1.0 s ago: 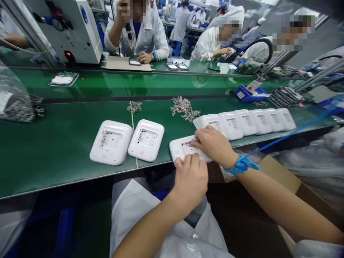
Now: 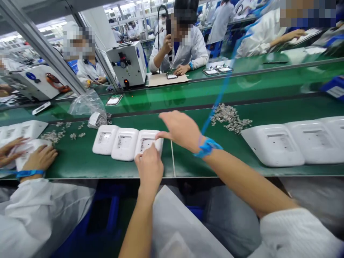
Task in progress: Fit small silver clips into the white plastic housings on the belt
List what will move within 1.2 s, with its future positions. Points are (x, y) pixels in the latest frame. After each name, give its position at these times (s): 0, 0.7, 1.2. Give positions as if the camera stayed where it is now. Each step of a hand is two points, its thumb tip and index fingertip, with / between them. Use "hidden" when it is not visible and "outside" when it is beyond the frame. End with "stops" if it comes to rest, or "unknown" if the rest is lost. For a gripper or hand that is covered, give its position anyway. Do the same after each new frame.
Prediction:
white plastic housing: (273, 145) (246, 156) (203, 149)
left hand: (155, 153)/(154, 145) (199, 161)/(202, 162) (206, 157)/(201, 150)
right hand: (156, 136)/(164, 122) (220, 155)/(219, 151) (207, 145)/(203, 147)

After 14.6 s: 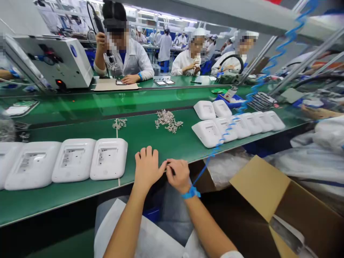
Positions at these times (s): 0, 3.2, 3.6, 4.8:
white plastic housing: (207, 133) hidden (158, 155) (163, 152)

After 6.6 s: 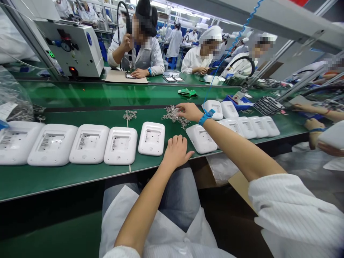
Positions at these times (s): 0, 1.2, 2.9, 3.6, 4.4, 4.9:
white plastic housing: (202, 138) (202, 138) (202, 138) (194, 138) (192, 144) (192, 143)
left hand: (193, 152)/(185, 141) (193, 152)/(185, 143) (193, 153)/(185, 146) (213, 150)/(201, 141) (201, 153)/(193, 152) (200, 152)/(194, 153)
right hand: (178, 112)/(176, 107) (193, 103)/(190, 103) (186, 113)/(186, 112) (203, 109)/(201, 110) (190, 134)/(190, 137) (189, 135)/(190, 137)

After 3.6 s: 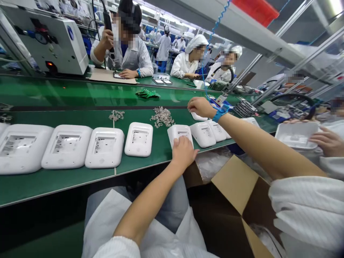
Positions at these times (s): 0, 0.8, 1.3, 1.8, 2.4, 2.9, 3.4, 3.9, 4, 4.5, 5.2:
white plastic housing: (181, 138) (179, 143) (179, 143) (178, 142) (179, 144) (171, 144) (165, 136) stops
small tangled silver clips: hidden hidden hidden hidden hidden hidden (186, 114) (193, 144) (192, 145) (190, 155) hidden
left hand: (198, 149)/(188, 141) (188, 152)/(181, 152) (187, 152)/(181, 153) (187, 151)/(181, 151) (188, 155)/(182, 153) (184, 156)/(177, 146) (190, 137)/(185, 128) (190, 149)/(190, 147) (189, 151)/(190, 150) (185, 155)/(176, 148) (191, 165)/(193, 167)
right hand: (190, 111)/(188, 111) (177, 135)/(178, 137) (176, 135)/(178, 137) (179, 137)/(178, 140) (180, 125)/(183, 126) (177, 123)/(175, 123) (188, 113)/(185, 113) (200, 141)/(199, 140) (201, 142)/(199, 141) (195, 155)/(196, 145) (209, 132)/(206, 129)

